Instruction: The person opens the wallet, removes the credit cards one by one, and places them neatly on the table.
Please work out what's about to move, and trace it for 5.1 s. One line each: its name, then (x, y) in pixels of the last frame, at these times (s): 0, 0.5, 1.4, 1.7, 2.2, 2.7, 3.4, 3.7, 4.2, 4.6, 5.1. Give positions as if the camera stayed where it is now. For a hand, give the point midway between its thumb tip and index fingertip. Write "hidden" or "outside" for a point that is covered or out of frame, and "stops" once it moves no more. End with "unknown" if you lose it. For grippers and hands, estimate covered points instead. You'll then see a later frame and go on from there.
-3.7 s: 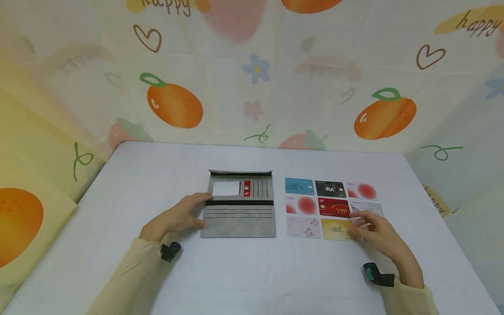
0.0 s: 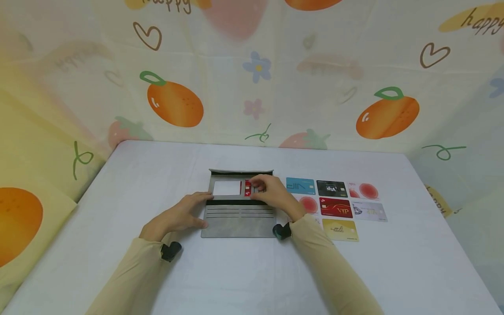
red VIP card: (248, 188) (248, 188) (249, 188) (249, 188) (250, 188) (252, 188) (259, 188) (259, 188) (263, 186) (266, 187) (273, 190)
right hand: (245, 189) (243, 187) (244, 186) (246, 185) (247, 184) (253, 185) (264, 184) (264, 185) (268, 184) (271, 184) (279, 187)

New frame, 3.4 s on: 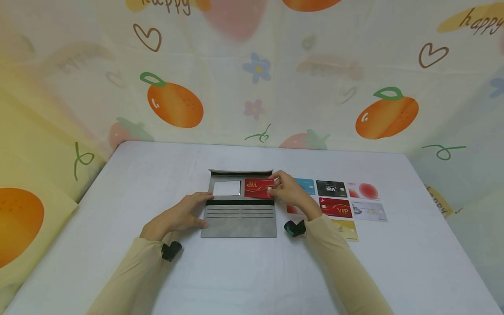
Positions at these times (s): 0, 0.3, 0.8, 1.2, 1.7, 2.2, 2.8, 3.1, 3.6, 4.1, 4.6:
red VIP card: (259, 188) (259, 188) (263, 186) (265, 187) (273, 191) (283, 194) (297, 200) (306, 203) (320, 206) (338, 208) (350, 213)
right hand: (264, 185) (264, 185) (267, 184) (270, 184) (279, 187) (290, 191) (304, 195) (312, 198) (327, 198) (344, 202) (357, 208)

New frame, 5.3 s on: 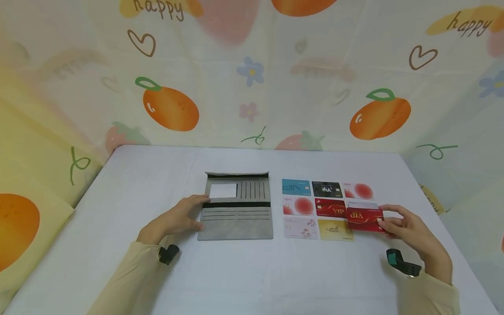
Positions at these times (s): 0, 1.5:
red VIP card: (365, 219) (371, 233)
right hand: (373, 214) (379, 226)

